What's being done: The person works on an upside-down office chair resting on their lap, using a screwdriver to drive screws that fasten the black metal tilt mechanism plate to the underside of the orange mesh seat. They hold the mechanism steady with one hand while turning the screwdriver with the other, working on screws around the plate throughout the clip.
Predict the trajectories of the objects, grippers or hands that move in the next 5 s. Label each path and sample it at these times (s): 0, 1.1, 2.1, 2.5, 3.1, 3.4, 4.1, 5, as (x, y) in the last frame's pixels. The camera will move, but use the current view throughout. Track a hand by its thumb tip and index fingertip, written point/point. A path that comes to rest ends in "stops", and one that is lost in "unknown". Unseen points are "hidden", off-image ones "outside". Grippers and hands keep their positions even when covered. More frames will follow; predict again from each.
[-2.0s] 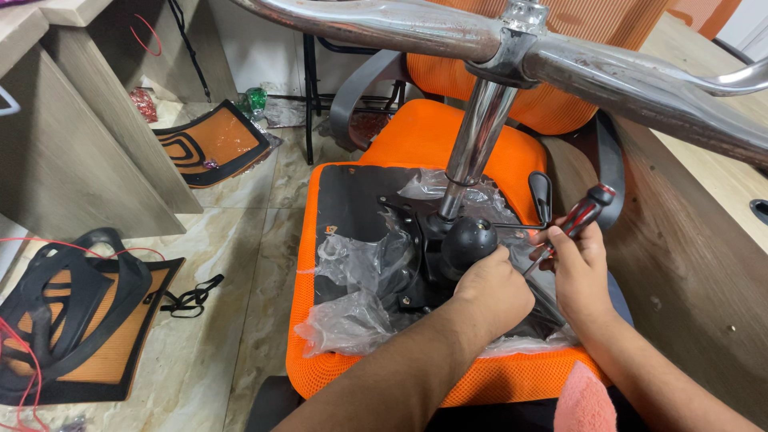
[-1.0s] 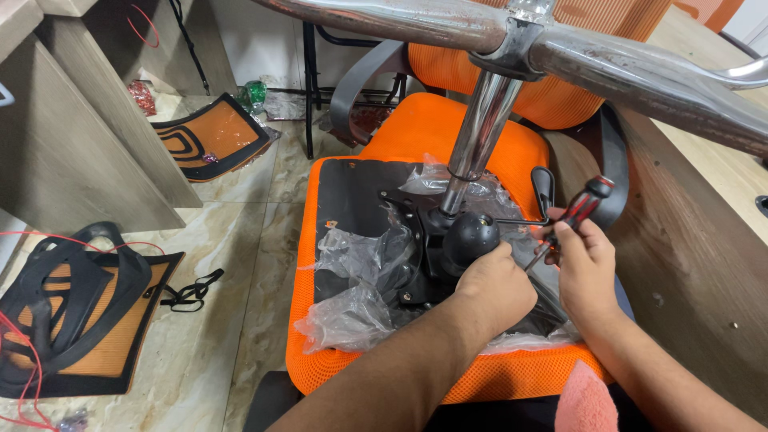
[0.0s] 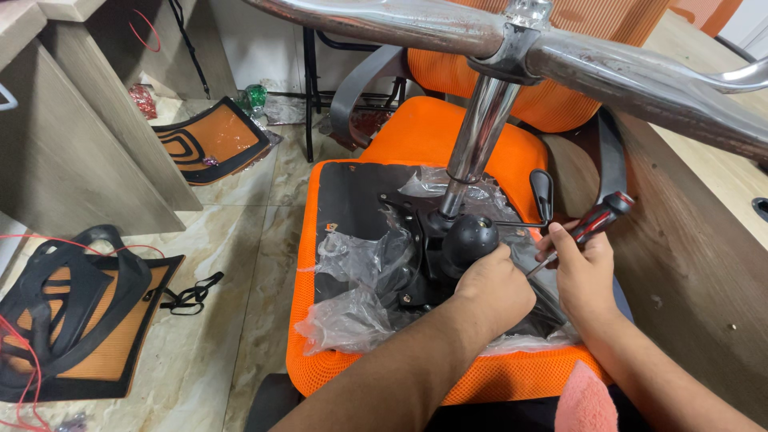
right hand: (556, 227)/(558, 230) (566, 228)/(550, 217) (564, 226)/(551, 220) (565, 225)/(555, 220) (569, 222)/(565, 217) (552, 228)/(555, 224) (565, 226)/(555, 220) (576, 224)/(558, 222)

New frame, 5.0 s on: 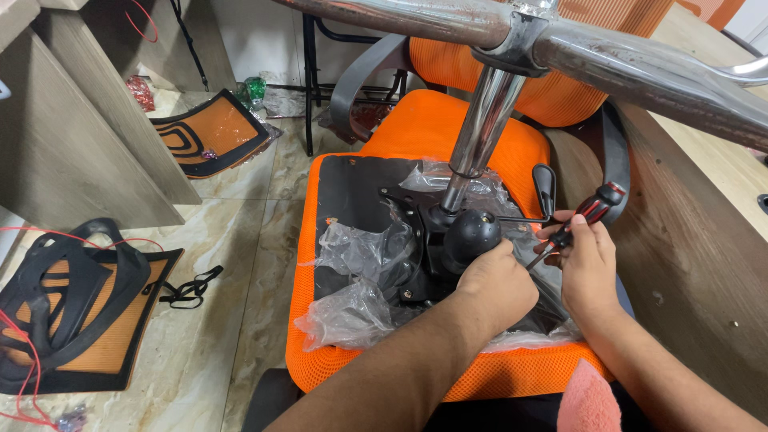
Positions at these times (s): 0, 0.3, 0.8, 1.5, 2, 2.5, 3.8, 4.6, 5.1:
red and black screwdriver: (576, 224) (585, 231) (572, 222) (569, 218) (577, 228) (579, 233) (594, 230) (595, 234) (595, 241)
left hand: (507, 299)/(502, 298) (506, 299)/(502, 296) (519, 298)/(514, 299) (514, 303)/(508, 294) (512, 305)/(506, 298) (512, 300)/(515, 296) (528, 277)/(528, 265) (522, 282)/(524, 266) (522, 279)/(526, 271)
right hand: (577, 219)/(559, 217) (570, 220)/(563, 223) (571, 222)/(556, 217) (556, 225)/(552, 223) (576, 231)/(555, 225) (566, 227)/(561, 227) (571, 235)/(569, 229) (560, 234)/(557, 233) (567, 243)/(563, 234)

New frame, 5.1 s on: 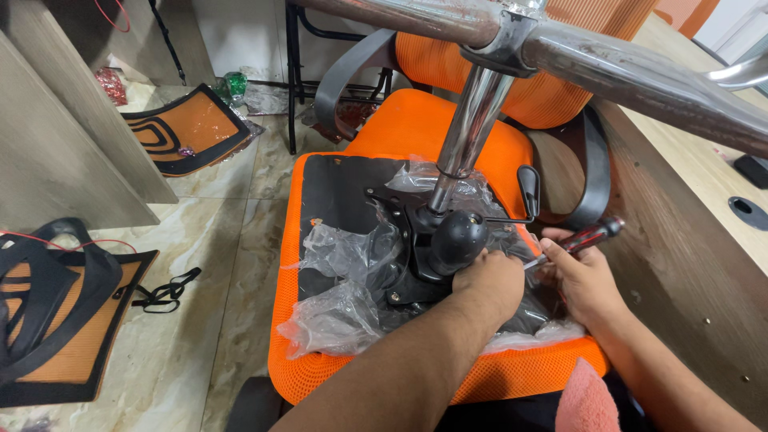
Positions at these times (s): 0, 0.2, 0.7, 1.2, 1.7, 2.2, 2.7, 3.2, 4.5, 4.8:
red and black screwdriver: (576, 242) (566, 233) (578, 238) (577, 241) (571, 235) (568, 236) (566, 236) (562, 238) (554, 236) (546, 231)
left hand: (507, 280)/(510, 272) (508, 278)/(508, 268) (510, 279)/(511, 269) (506, 281)/(508, 271) (501, 280)/(502, 271) (501, 281)/(502, 270) (498, 284)/(499, 274) (496, 287)/(496, 273) (491, 287)/(490, 272) (490, 286)/(488, 272)
right hand: (549, 244)/(545, 235) (554, 244)/(545, 238) (560, 243)/(559, 234) (559, 247)/(562, 233) (554, 247)/(552, 227) (550, 249)/(549, 229) (547, 249)/(547, 229) (543, 251)/(541, 230) (535, 250)/(534, 229) (530, 245)/(526, 225)

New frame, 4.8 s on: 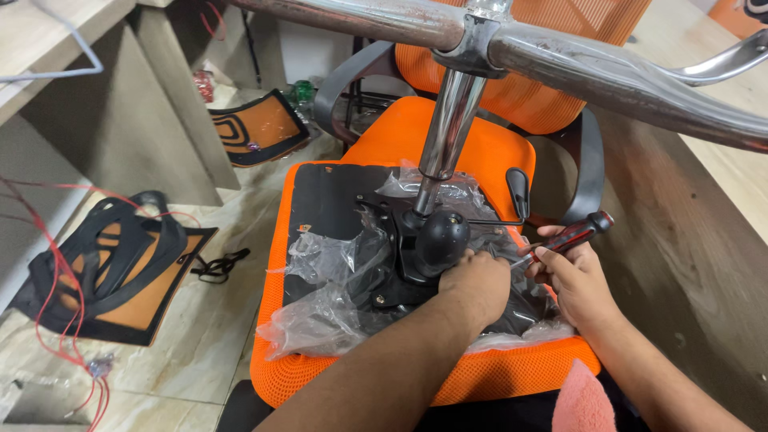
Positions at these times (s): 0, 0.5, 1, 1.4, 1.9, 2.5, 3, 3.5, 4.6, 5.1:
right hand: (544, 252)/(544, 232) (541, 249)/(538, 230) (545, 255)/(539, 232) (546, 258)/(541, 233) (547, 243)/(537, 240) (546, 244)/(530, 234) (535, 240)/(530, 241) (531, 243)/(526, 246) (532, 243)/(529, 241) (543, 248)/(531, 234)

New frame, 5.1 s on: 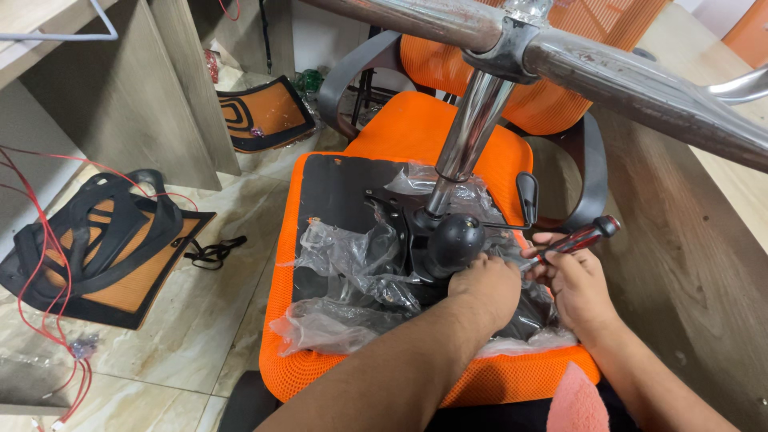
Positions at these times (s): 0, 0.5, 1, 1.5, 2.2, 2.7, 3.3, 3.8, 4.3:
left hand: (505, 291)/(504, 271) (507, 288)/(507, 271) (503, 294)/(508, 274) (504, 297)/(519, 266) (508, 293)/(515, 270) (505, 296)/(511, 276) (505, 293)/(509, 281) (498, 303)/(504, 288) (498, 303)/(502, 286)
right hand: (553, 253)/(540, 239) (556, 251)/(543, 240) (549, 242)/(549, 237) (555, 247)/(554, 236) (558, 244)/(557, 239) (562, 243)/(564, 237) (547, 247)/(553, 251) (554, 245)/(552, 242) (562, 251)/(552, 238)

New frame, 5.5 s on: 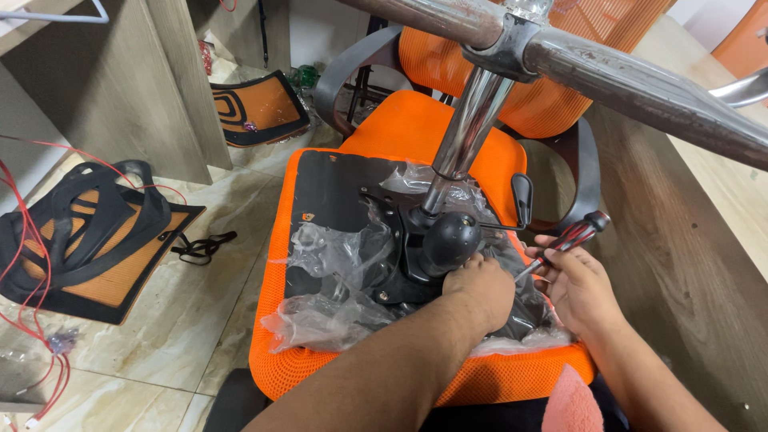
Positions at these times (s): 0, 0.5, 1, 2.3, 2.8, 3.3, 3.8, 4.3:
red and black screwdriver: (563, 245) (562, 252) (576, 262) (575, 254) (573, 250) (576, 248) (584, 245) (564, 227)
left hand: (495, 300)/(497, 282) (493, 304)/(497, 288) (490, 306)/(498, 289) (497, 303)/(502, 301) (493, 305)/(495, 269) (502, 290)/(501, 264) (499, 295)/(508, 279) (502, 289)/(507, 270)
right hand: (554, 253)/(545, 242) (559, 261)/(545, 253) (561, 260)/(555, 252) (555, 256)/(554, 251) (555, 264)/(554, 249) (555, 261)/(556, 246) (563, 256)/(565, 243) (539, 238)/(548, 230)

